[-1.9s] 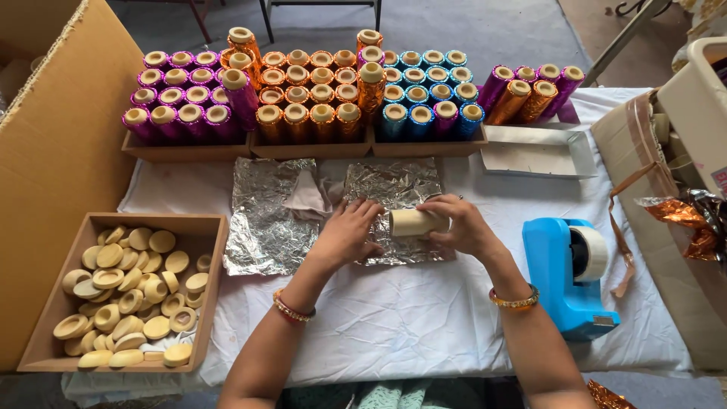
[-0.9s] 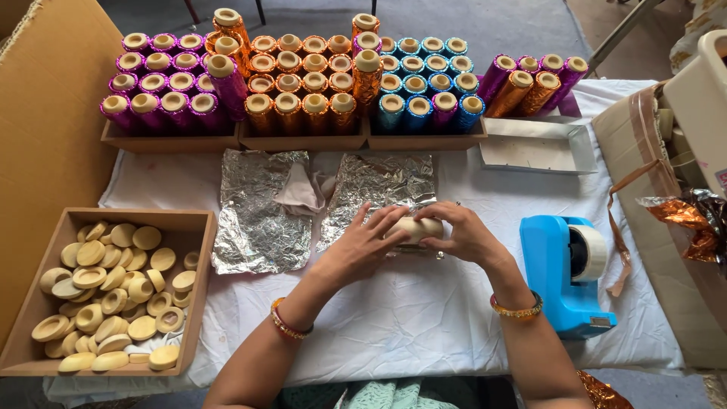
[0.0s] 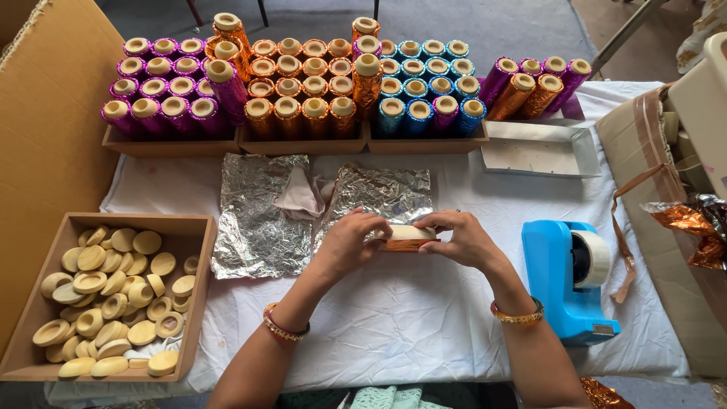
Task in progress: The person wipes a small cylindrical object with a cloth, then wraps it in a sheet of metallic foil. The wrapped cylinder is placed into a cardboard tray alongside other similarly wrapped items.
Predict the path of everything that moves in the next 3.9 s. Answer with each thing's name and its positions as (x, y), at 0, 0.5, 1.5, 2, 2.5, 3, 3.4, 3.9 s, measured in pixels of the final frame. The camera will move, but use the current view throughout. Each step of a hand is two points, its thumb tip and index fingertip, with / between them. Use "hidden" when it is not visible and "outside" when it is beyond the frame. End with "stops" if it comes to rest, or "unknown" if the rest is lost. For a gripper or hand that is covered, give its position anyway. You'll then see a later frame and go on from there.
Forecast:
orange and silver foil sheet: (379, 202) (376, 205) (370, 209) (375, 218) stops
left hand: (382, 242)/(387, 234) (402, 254)/(411, 243) (400, 232)/(405, 215) (400, 234)/(397, 207) (397, 241)/(394, 216) (395, 245)/(397, 213) (396, 238)/(399, 209) (399, 234)/(395, 210)
right hand: (420, 252)/(414, 225) (420, 245)/(416, 222) (418, 238)/(415, 218) (420, 234)/(416, 209) (418, 243)/(414, 215) (417, 246)/(417, 220) (415, 240)/(421, 215) (415, 233)/(421, 219)

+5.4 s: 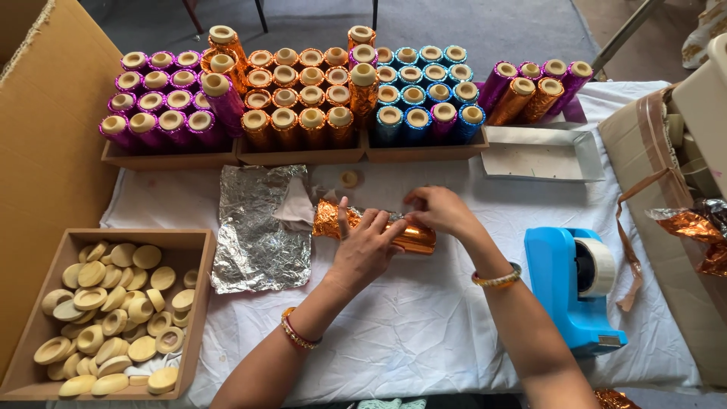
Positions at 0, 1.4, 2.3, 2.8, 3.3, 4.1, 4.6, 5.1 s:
left hand: (403, 249)/(406, 219) (399, 246)/(398, 208) (396, 238)/(390, 231) (398, 245)/(391, 230) (393, 244)/(397, 219) stops
right hand: (410, 217)/(409, 204) (405, 249)/(404, 225) (407, 250)/(401, 221) (407, 244)/(401, 227) (405, 235)/(399, 220) (610, 325)/(620, 297) (616, 323)/(621, 310) (663, 351)/(659, 335)

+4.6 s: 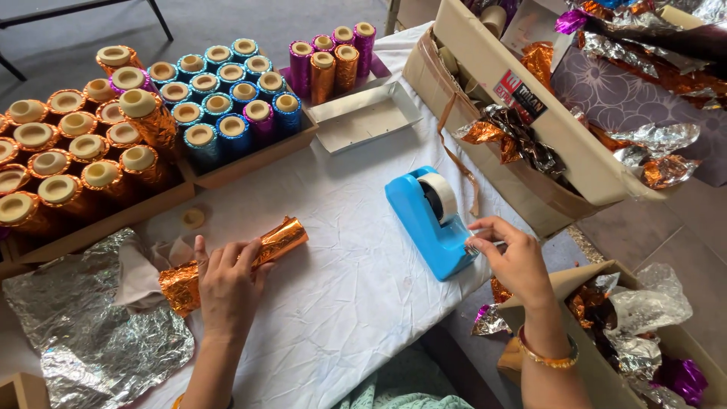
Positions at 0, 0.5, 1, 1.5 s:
right hand: (474, 240)/(474, 228) (513, 243)/(507, 231) (496, 241)/(492, 229) (480, 250)/(483, 250)

